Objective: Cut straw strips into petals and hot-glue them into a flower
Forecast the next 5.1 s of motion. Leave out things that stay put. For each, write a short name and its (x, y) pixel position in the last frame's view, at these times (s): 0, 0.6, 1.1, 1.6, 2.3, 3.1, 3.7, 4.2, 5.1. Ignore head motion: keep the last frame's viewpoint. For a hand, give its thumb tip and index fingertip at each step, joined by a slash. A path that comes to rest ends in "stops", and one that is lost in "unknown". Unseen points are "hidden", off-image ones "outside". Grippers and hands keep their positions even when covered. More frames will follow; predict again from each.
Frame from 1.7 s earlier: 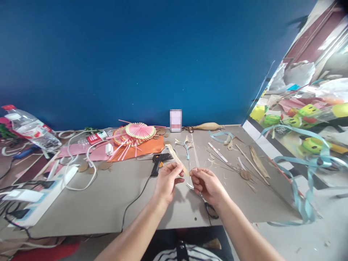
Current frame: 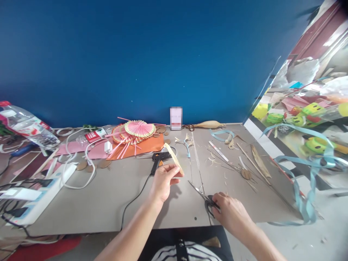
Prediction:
black-handled scissors: (207, 199) (203, 195) (201, 196) (201, 195) stops
pale straw strip: (173, 158) (177, 159) (178, 158) (178, 158) (179, 159) (180, 159) (182, 161) (183, 162) (187, 164)
left hand: (180, 167)/(180, 169) (184, 169)/(184, 173) (185, 169)/(185, 172) (186, 168)/(185, 173) (186, 170)/(187, 174) (186, 171)/(187, 176) (188, 172)/(187, 177) (188, 174)/(187, 178) (191, 176)/(190, 182)
right hand: (218, 206)/(216, 206) (201, 203)/(205, 202) (199, 204)/(204, 203) (199, 203)/(205, 203) (197, 204)/(205, 202) (199, 204)/(207, 204) (200, 206)/(208, 204) (201, 203)/(208, 204) (204, 201)/(208, 204)

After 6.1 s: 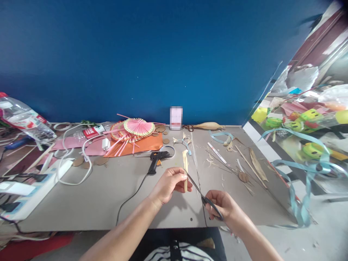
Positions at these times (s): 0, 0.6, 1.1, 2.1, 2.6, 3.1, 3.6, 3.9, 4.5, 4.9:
black-handled scissors: (203, 197) (207, 196) (209, 195) (195, 189) (195, 189) (195, 188) (195, 189) (197, 190) (199, 191) (201, 193)
left hand: (187, 175)/(185, 180) (186, 179)/(185, 181) (185, 179)/(183, 182) (184, 166)/(184, 168) (183, 165)/(183, 167) (184, 166)/(184, 167) (184, 166)/(185, 167) (184, 167)/(185, 169) stops
right hand: (204, 204)/(209, 208) (209, 205)/(213, 207) (210, 202)/(215, 204) (191, 193)/(197, 197) (192, 193)/(197, 197) (192, 191)/(197, 197) (192, 192)/(197, 197) (195, 194)/(200, 199) (196, 195)/(201, 201) (197, 199)/(204, 203)

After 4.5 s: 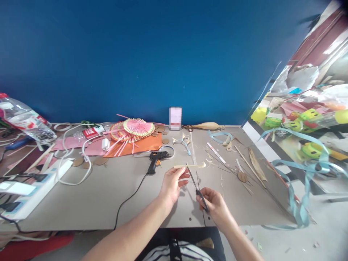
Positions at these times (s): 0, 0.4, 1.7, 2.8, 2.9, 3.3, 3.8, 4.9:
black-handled scissors: (197, 191) (199, 192) (207, 195) (207, 196) (207, 196) (207, 196) (208, 197) (204, 173)
pale straw strip: (184, 167) (183, 167) (182, 172) (183, 175) (183, 175) (185, 177) (186, 179) (192, 181)
left hand: (185, 167)/(185, 168) (185, 168)/(185, 170) (187, 177)/(186, 180) (190, 181)/(188, 184) (190, 181)/(188, 184) (192, 183)/(190, 187) (192, 187)/(190, 189) (194, 179)/(193, 183)
right hand: (195, 195)/(200, 201) (196, 199)/(203, 202) (207, 202)/(214, 205) (207, 203)/(211, 205) (207, 203)/(211, 205) (208, 203)/(212, 205) (208, 203)/(214, 204) (194, 182)/(200, 178)

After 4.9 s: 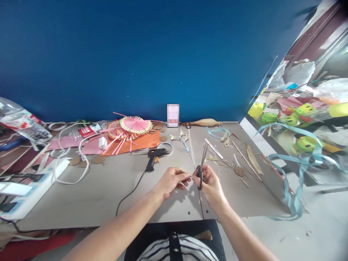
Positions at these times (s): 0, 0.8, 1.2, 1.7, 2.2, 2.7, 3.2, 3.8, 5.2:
black-handled scissors: (201, 167) (193, 164) (188, 170) (184, 183) (185, 181) (184, 181) (204, 183) (206, 189) (206, 189)
pale straw strip: (190, 176) (185, 176) (179, 160) (176, 156) (176, 155) (176, 156) (177, 161) (183, 158) (185, 165)
white pen: (214, 149) (214, 149) (214, 149) (214, 149) (214, 149) (214, 149) (214, 149) (211, 146) (182, 161)
left hand: (191, 174)/(191, 178) (183, 177)/(183, 179) (180, 166)/(179, 167) (178, 161)/(178, 162) (178, 160)/(177, 162) (179, 161)/(178, 162) (179, 164)/(177, 166) (184, 161)/(182, 162) (186, 164)/(185, 167)
right hand: (192, 177)/(198, 173) (190, 173)/(198, 168) (187, 176)/(190, 178) (183, 190)/(189, 191) (183, 190)/(192, 191) (183, 189)/(191, 190) (213, 191)/(214, 190) (213, 146)/(213, 149) (183, 161)/(189, 167)

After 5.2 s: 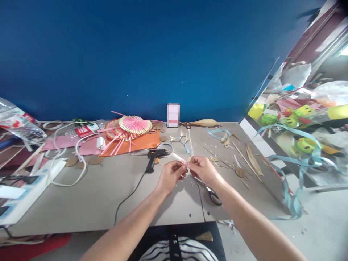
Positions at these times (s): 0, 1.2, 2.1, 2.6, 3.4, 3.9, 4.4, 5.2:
pale straw strip: (186, 167) (187, 159) (186, 166) (184, 167) (185, 169) (186, 173) (194, 179) (187, 167)
white pen: (185, 163) (186, 158) (183, 164) (186, 164) (184, 170) (186, 173) (194, 176) (188, 168)
left hand: (188, 165)/(186, 169) (186, 162)/(184, 167) (184, 169)/(185, 174) (184, 167)/(186, 169) (183, 171)/(182, 174) (185, 174)/(183, 174) (189, 181)/(186, 186) (186, 172)/(183, 173)
right hand: (185, 163)/(190, 169) (188, 160)/(191, 166) (183, 165)/(187, 170) (184, 166)/(187, 168) (184, 166)/(186, 175) (188, 169)/(188, 179) (199, 175)/(199, 188) (188, 165)/(191, 177)

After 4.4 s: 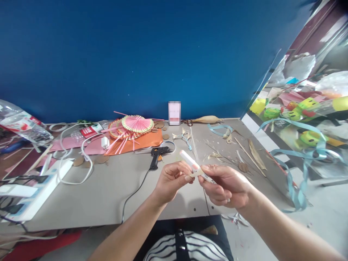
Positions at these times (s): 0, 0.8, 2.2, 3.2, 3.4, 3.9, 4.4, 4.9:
pale straw strip: (197, 173) (190, 162) (188, 168) (189, 165) (188, 171) (200, 168) (197, 172) hidden
white pen: (197, 167) (189, 160) (189, 166) (186, 163) (189, 168) (201, 163) (206, 166) (209, 146)
left hand: (193, 176)/(190, 180) (189, 167)/(187, 169) (187, 168)/(188, 172) (187, 168)/(186, 171) (187, 170)/(187, 172) (190, 171)/(189, 175) (195, 169)/(195, 173) (190, 175)/(191, 173)
right hand: (202, 169)/(203, 181) (191, 160)/(194, 172) (189, 163)/(192, 177) (185, 168)/(193, 176) (189, 163)/(190, 177) (204, 158)/(203, 172) (198, 167)/(199, 171) (212, 150)/(212, 151)

